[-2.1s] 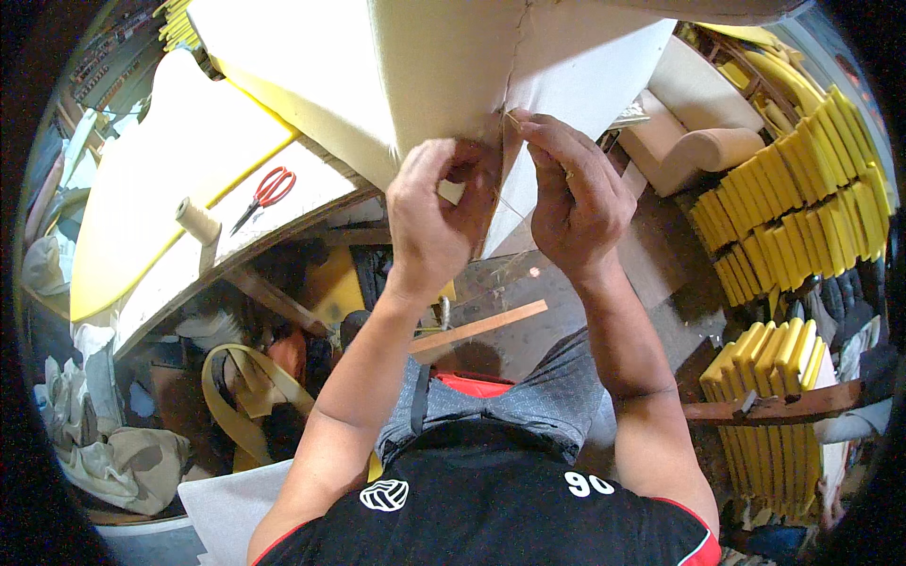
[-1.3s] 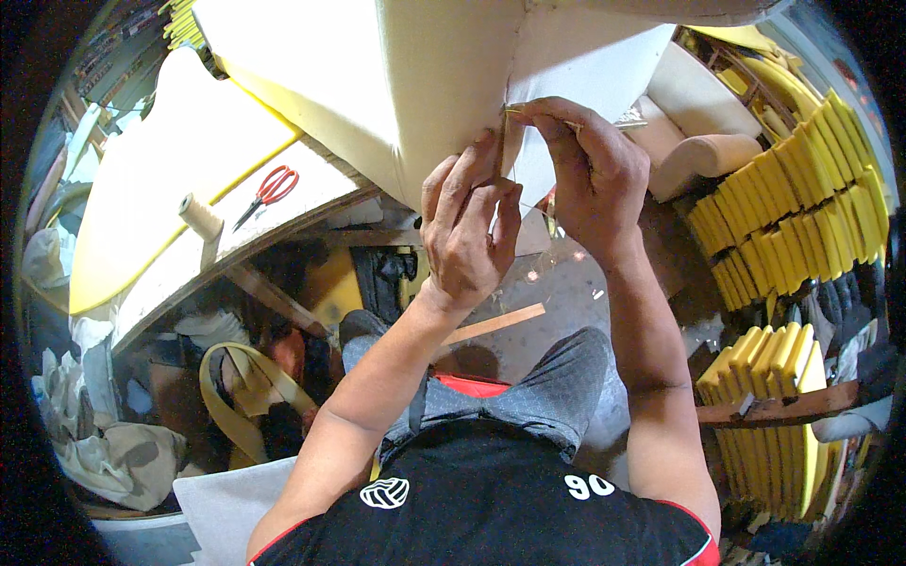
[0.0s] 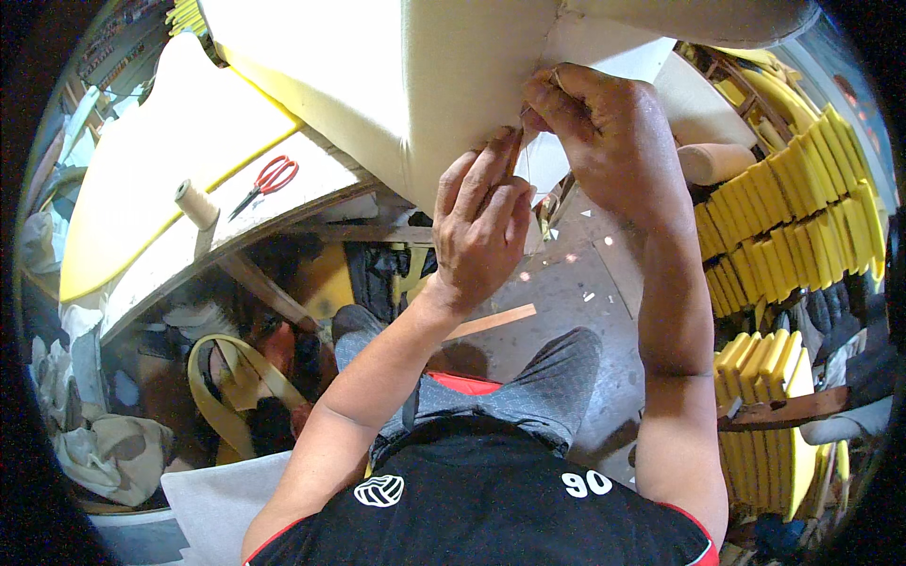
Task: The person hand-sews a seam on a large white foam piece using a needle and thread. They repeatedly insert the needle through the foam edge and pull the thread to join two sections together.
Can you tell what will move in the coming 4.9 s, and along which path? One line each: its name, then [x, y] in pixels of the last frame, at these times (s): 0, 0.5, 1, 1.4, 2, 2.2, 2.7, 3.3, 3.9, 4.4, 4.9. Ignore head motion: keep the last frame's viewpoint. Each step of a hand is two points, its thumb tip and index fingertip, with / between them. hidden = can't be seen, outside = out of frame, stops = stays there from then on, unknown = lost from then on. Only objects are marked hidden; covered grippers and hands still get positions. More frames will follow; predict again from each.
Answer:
beige sewing thread: [528, 164] [527, 168] [540, 185] [517, 186] hidden hidden hidden [534, 191] [534, 187] [536, 185] hidden
left hand: [523, 192]/[518, 187] [520, 195]/[506, 163] [570, 300]/[585, 272] [485, 273]/[486, 253] [520, 191]/[525, 145] [529, 194]/[529, 143] [530, 199]/[521, 142] [528, 197]/[521, 143] [533, 199]/[520, 141] [533, 199]/[521, 140] [534, 203]/[527, 159]
right hand: [537, 90]/[545, 95] [548, 100]/[545, 94] [547, 103]/[544, 96] [534, 110]/[535, 99] [541, 90]/[543, 86] [529, 111]/[534, 98] [534, 127]/[529, 105] [556, 112]/[548, 94] [558, 115]/[549, 108] [557, 110]/[547, 97] [539, 94]/[540, 102]

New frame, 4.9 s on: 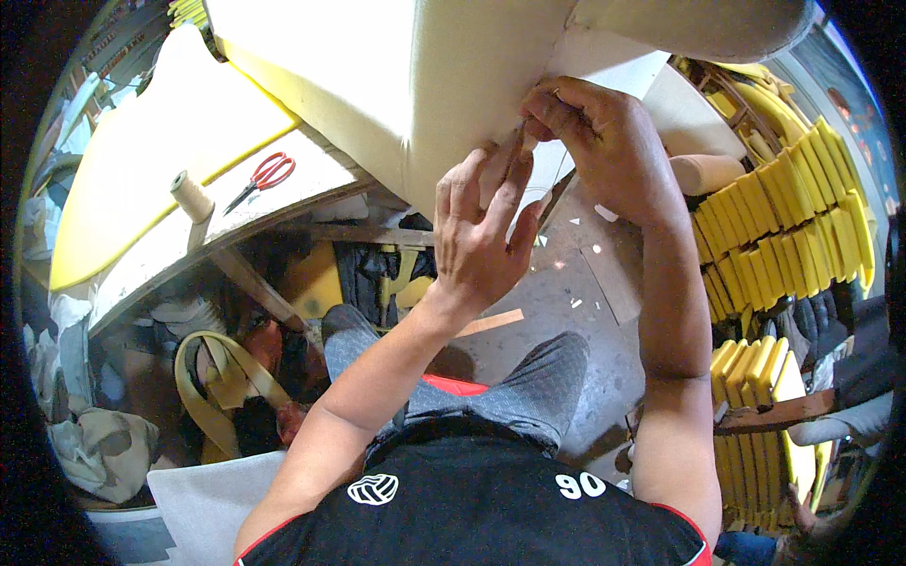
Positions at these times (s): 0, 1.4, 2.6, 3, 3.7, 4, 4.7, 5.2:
curved sewing needle: [527, 112] hidden hidden hidden hidden hidden [560, 160] [542, 133]
beige sewing thread: hidden [561, 203] [502, 179] [447, 197] [447, 311] [466, 306] [516, 144] [526, 159]
left hand: [531, 205]/[526, 162] [482, 195]/[486, 203] [323, 391]/[317, 385] [324, 476]/[318, 475] [364, 344]/[362, 340] [451, 314]/[452, 305] [518, 166]/[500, 157] [523, 191]/[524, 178]
right hand: [541, 100]/[540, 108] [632, 349]/[615, 279] [579, 290]/[584, 251] [482, 212]/[455, 186] [516, 299]/[521, 257] [481, 342]/[480, 304] [585, 180]/[591, 167] [566, 157]/[566, 142]

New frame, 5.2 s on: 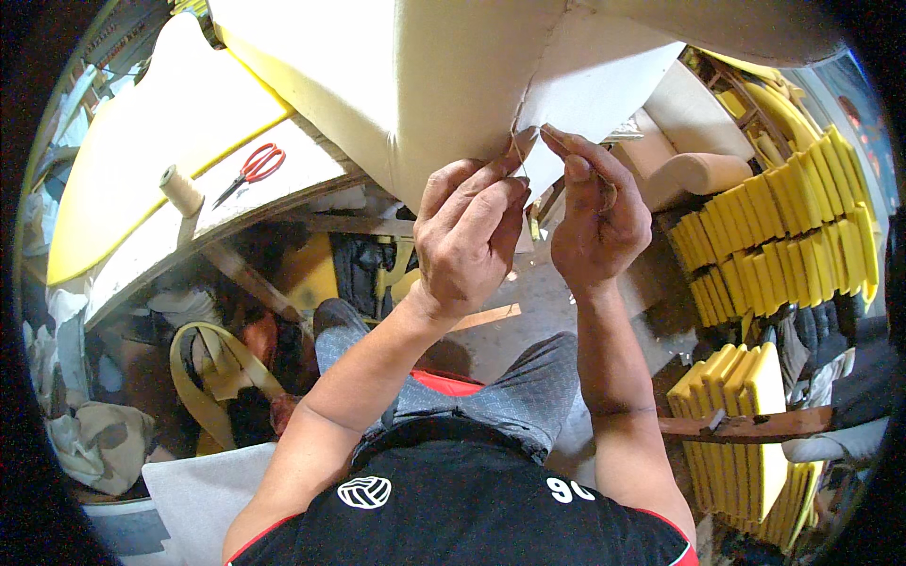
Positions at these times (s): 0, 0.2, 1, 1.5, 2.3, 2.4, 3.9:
curved sewing needle: [539, 130] [529, 129] [527, 126] [536, 122] [530, 123] [526, 128] [555, 112]
left hand: [516, 193]/[517, 180] [516, 193]/[516, 181] [510, 194]/[514, 179] [507, 198]/[510, 187] [507, 203]/[505, 190] [506, 203]/[505, 190] [531, 232]/[533, 215]
right hand: [566, 158]/[566, 141] [554, 157]/[556, 141] [543, 157]/[548, 142] [561, 139]/[557, 129] [555, 137]/[548, 124] [552, 136]/[545, 124] [534, 132]/[526, 116]

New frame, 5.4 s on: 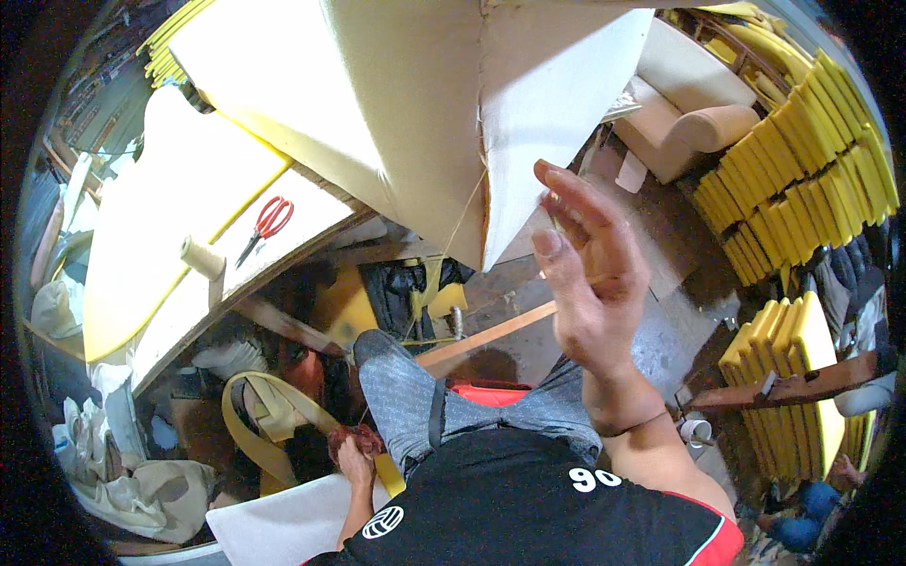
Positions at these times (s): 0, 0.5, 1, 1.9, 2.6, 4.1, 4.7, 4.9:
curved sewing needle: hidden hidden hidden [543, 244] [491, 160] [487, 151] [486, 149] [478, 155]
beige sewing thread: [453, 238] [465, 187] [426, 350] [528, 283] [466, 166] [483, 189] stops
left hand: [361, 447]/[357, 444] [355, 442]/[352, 442] [401, 360]/[401, 354] [469, 184]/[454, 186] [447, 170]/[440, 173] [484, 224]/[471, 213] [492, 228]/[483, 219] [491, 228]/[485, 219]
right hand: [536, 244]/[534, 194] [453, 225]/[432, 207] [456, 370]/[448, 328] [562, 264]/[563, 243] [508, 189]/[514, 167] [515, 180]/[506, 157] [512, 162]/[504, 146] [504, 164]/[493, 144]

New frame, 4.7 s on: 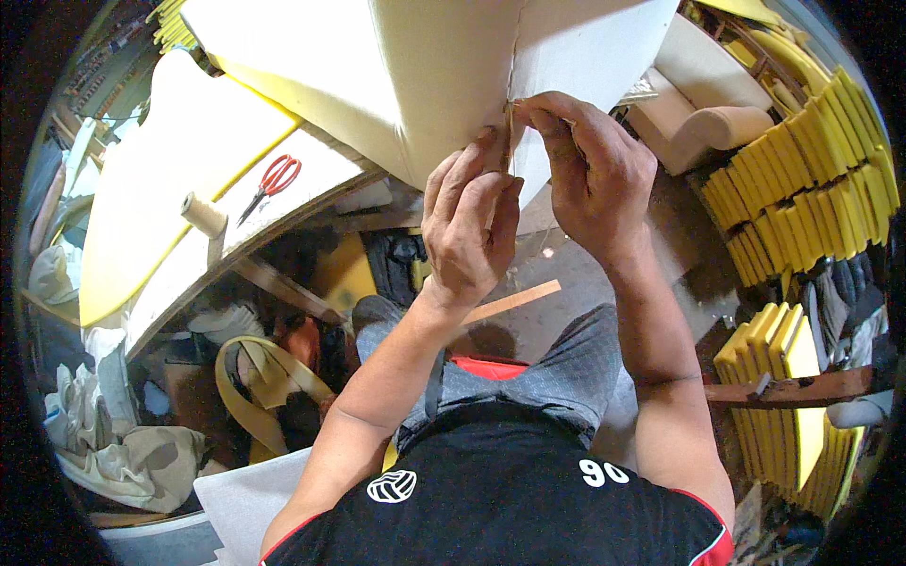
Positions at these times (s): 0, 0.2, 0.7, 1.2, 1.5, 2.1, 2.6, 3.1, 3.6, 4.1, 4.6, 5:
curved sewing needle: [515, 103] [506, 109] [511, 99] [511, 97] [512, 98] [547, 99] hidden hidden hidden hidden hidden hidden
beige sewing thread: [510, 149] [509, 151] [515, 154] [520, 156] [518, 156] [516, 135] [527, 143] [581, 184] [647, 189] [609, 216] [589, 219] [538, 172]
left hand: [511, 188]/[503, 177] [511, 188]/[505, 177] [515, 186]/[511, 178] [523, 188]/[515, 183] [524, 186]/[515, 182] [496, 193]/[495, 181] [500, 147]/[511, 153] [458, 229]/[460, 223] [499, 182]/[482, 177] [469, 179]/[480, 189] [475, 244]/[462, 251] [354, 351]/[348, 360]
right hand: [541, 119]/[534, 102] [532, 121]/[522, 100] [535, 112]/[525, 95] [527, 117]/[524, 101] [528, 92]/[530, 89] [551, 113]/[543, 90] [557, 132]/[538, 94] [681, 299]/[655, 229] [814, 393]/[843, 349] [796, 363]/[794, 343] [702, 338]/[673, 314] [617, 292]/[617, 246]

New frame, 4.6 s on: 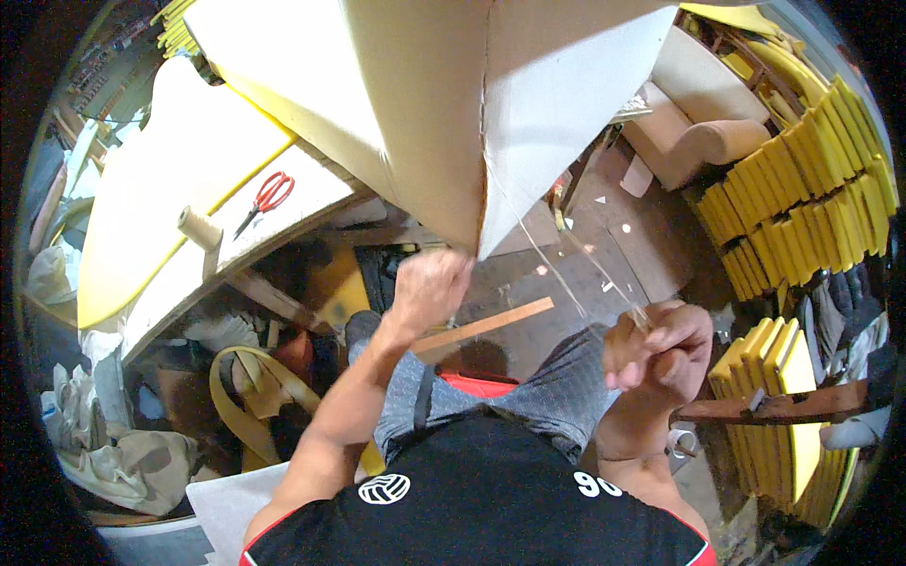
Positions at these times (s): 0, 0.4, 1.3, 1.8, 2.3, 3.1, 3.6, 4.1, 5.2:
curved sewing needle: hidden hidden hidden hidden hidden [529, 304] [552, 175] [512, 155] [503, 155]
beige sewing thread: [573, 248] [527, 196] [340, 387] [371, 370] [424, 340] [504, 271] [533, 206] [500, 184] [496, 185]
left hand: [464, 267]/[451, 274] [346, 366]/[340, 374] [335, 399]/[333, 405] [364, 337]/[364, 330] [419, 364]/[423, 354] [510, 306]/[503, 287] [493, 200]/[484, 193] [501, 215]/[496, 209] [496, 213]/[490, 210]
right hand: [678, 373]/[650, 349] [592, 328]/[592, 284] [491, 231]/[478, 211] [485, 241]/[479, 213] [458, 374]/[452, 337] [550, 318]/[545, 304] [583, 196]/[571, 177] [539, 180]/[534, 163] [526, 180]/[523, 164]

